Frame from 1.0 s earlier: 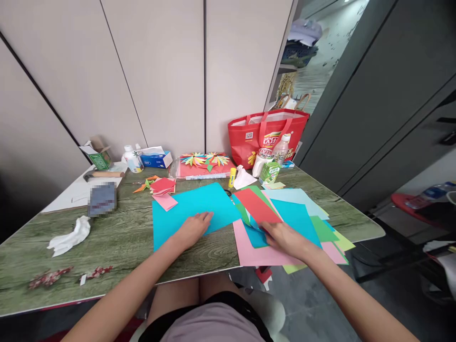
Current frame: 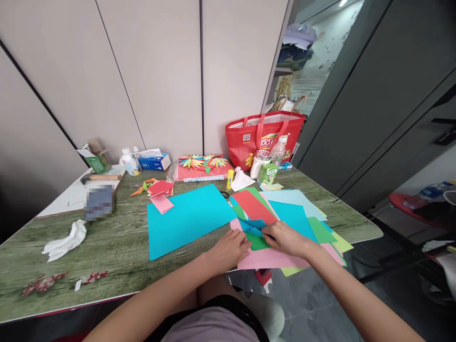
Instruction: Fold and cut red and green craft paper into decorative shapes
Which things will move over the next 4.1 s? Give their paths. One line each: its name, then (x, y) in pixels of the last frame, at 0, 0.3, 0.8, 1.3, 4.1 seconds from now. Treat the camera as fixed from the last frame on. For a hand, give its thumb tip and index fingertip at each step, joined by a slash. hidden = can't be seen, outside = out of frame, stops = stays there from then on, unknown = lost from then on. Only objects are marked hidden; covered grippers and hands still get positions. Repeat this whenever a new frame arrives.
left hand: (249, 255)/(251, 246) (253, 252)/(256, 251) (252, 231)/(253, 234) (260, 242)/(259, 243) (160, 201)/(158, 190)
right hand: (266, 234)/(269, 243) (264, 229)/(271, 236) (262, 225)/(270, 233) (264, 230)/(271, 234) (226, 227)/(220, 221)

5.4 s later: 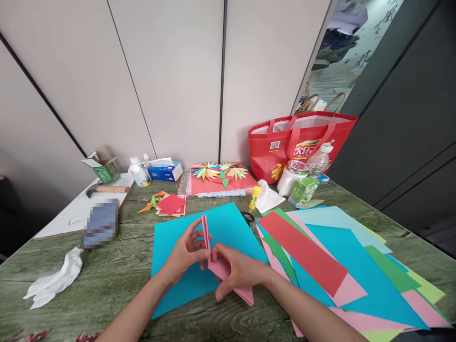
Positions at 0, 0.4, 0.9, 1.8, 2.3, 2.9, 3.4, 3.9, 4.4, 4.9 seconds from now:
folded pink paper: (219, 269) (218, 248) (226, 260) (209, 251) (208, 255) (181, 242) (185, 268) stops
red paper rectangle: (303, 250) (303, 250) (303, 250) (300, 245) (338, 203) (224, 228) (225, 220) (220, 227) (220, 224) (207, 235)
green paper rectangle: (287, 218) (287, 218) (287, 218) (292, 212) (262, 216) (215, 223) (207, 201) (200, 215) (191, 221) (183, 201)
flat pink paper strip: (348, 290) (348, 290) (348, 290) (332, 287) (374, 280) (232, 275) (232, 265) (217, 271) (216, 274) (222, 281)
left hand: (210, 251)/(204, 219) (199, 234)/(199, 219) (205, 251)/(209, 219) (206, 243)/(207, 235) (208, 238)/(208, 235) (190, 229)/(196, 221) (184, 223)/(190, 216) (190, 226)/(184, 210) (187, 224)/(192, 230) (198, 229)/(200, 238)
right hand: (217, 301)/(214, 264) (225, 233)/(223, 240) (224, 245)/(214, 251) (296, 246)/(310, 233) (349, 219)/(342, 209) (229, 218)/(225, 215) (230, 219)/(229, 214) (227, 221)/(225, 216) (227, 219)/(226, 219) (220, 225)/(218, 229)

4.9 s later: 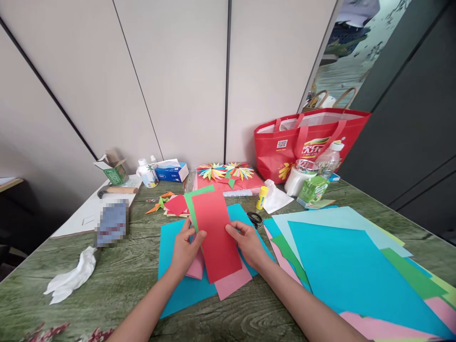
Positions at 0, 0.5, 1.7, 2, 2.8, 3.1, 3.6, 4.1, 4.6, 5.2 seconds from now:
folded pink paper: (196, 268) (196, 268) (265, 226) (249, 257) (330, 219) (359, 205) (328, 220) stops
red paper rectangle: (216, 235) (183, 221) (180, 230) (182, 233) (195, 233) (198, 236) (197, 238) (198, 218) (189, 204) (183, 205)
green paper rectangle: (191, 201) (156, 191) (172, 203) (174, 205) (204, 225) (220, 236) (168, 213) (211, 239) stops
flat pink paper strip: (232, 281) (231, 238) (334, 265) (334, 265) hidden hidden hidden hidden hidden hidden
large turquoise paper sheet: (199, 285) (199, 285) (199, 285) (209, 266) (295, 260) (328, 258) (328, 258) (328, 258) (328, 258) (331, 255)
left hand: (206, 229)/(208, 238) (174, 215)/(177, 211) (180, 221)/(185, 217) (180, 222)/(186, 218) (189, 221)/(191, 221) (193, 225)/(194, 221) (192, 225)/(187, 227) (182, 220)/(177, 220) (211, 224)/(171, 199) (200, 219)/(198, 218)
right hand: (228, 225)/(226, 229) (238, 222)/(237, 210) (267, 211)/(268, 222) (251, 227)/(250, 232) unknown

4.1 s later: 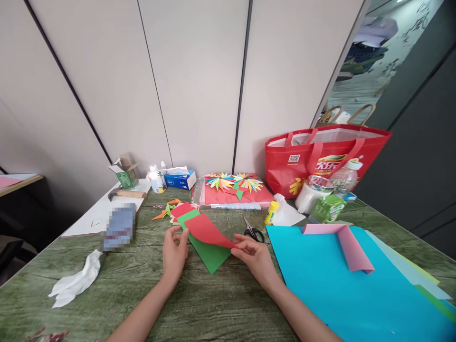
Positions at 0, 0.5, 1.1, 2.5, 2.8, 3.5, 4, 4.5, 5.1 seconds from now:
red paper rectangle: (208, 232) (203, 215) (194, 215) (211, 223) (209, 219) (209, 223) (210, 223) (206, 223) (203, 222)
large turquoise paper sheet: (346, 283) (346, 283) (354, 288) (361, 299) stops
left hand: (190, 230)/(184, 229) (221, 239)/(181, 208) (208, 231)/(205, 229) (226, 244)/(222, 240) (229, 246)/(224, 239) (229, 246)/(225, 236) (229, 247)/(227, 234) (226, 243)/(222, 238) (222, 240)/(219, 233)
right hand: (232, 250)/(234, 250) (228, 246)/(231, 248) (294, 278)/(285, 257) (231, 250)/(237, 236) (232, 249)/(231, 241) (230, 250)/(228, 248) (231, 249)/(227, 249) (227, 254)/(225, 252) (229, 253)/(227, 253)

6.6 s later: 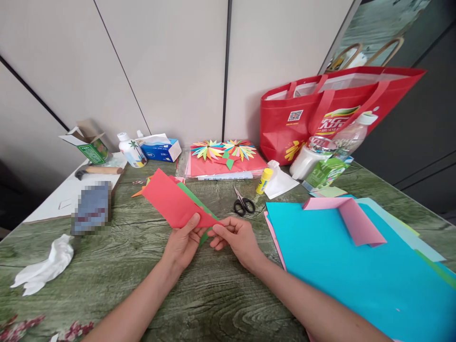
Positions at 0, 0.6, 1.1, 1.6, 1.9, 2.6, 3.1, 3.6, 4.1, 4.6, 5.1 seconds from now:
red paper rectangle: (175, 200) (175, 200) (178, 200) (176, 201) (175, 201) (170, 198) (176, 199) (185, 201) (188, 203) (190, 205) (199, 203)
left hand: (199, 214)/(195, 211) (202, 217)/(199, 212) (203, 217)/(200, 211) (203, 217)/(197, 213) (201, 216)/(197, 212) (197, 212)/(191, 207) (202, 217)/(197, 213) (211, 223)/(206, 217) (209, 221)/(203, 215) (210, 224)/(206, 217) (206, 220)/(206, 216)

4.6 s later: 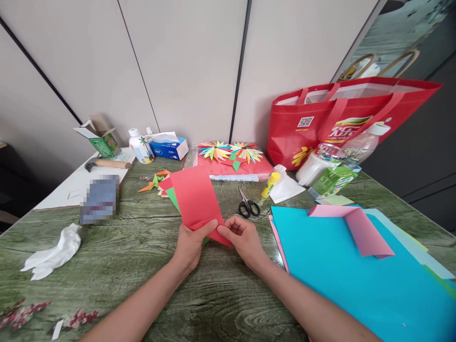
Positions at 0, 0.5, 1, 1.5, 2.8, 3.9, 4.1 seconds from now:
red paper rectangle: (198, 202) (207, 201) (209, 201) (209, 200) (200, 211) (205, 217) (204, 218)
left hand: (218, 223)/(213, 216) (214, 218)/(213, 215) (211, 215)/(214, 211) (200, 205)/(195, 197) (219, 234)/(222, 241) (219, 242)/(223, 233) (218, 241)/(224, 235)
right hand: (218, 227)/(225, 232) (224, 222)/(228, 228) (225, 221)/(228, 224) (226, 220)/(231, 224) (221, 240)/(218, 243) (248, 256)/(245, 259) (249, 256)/(245, 258)

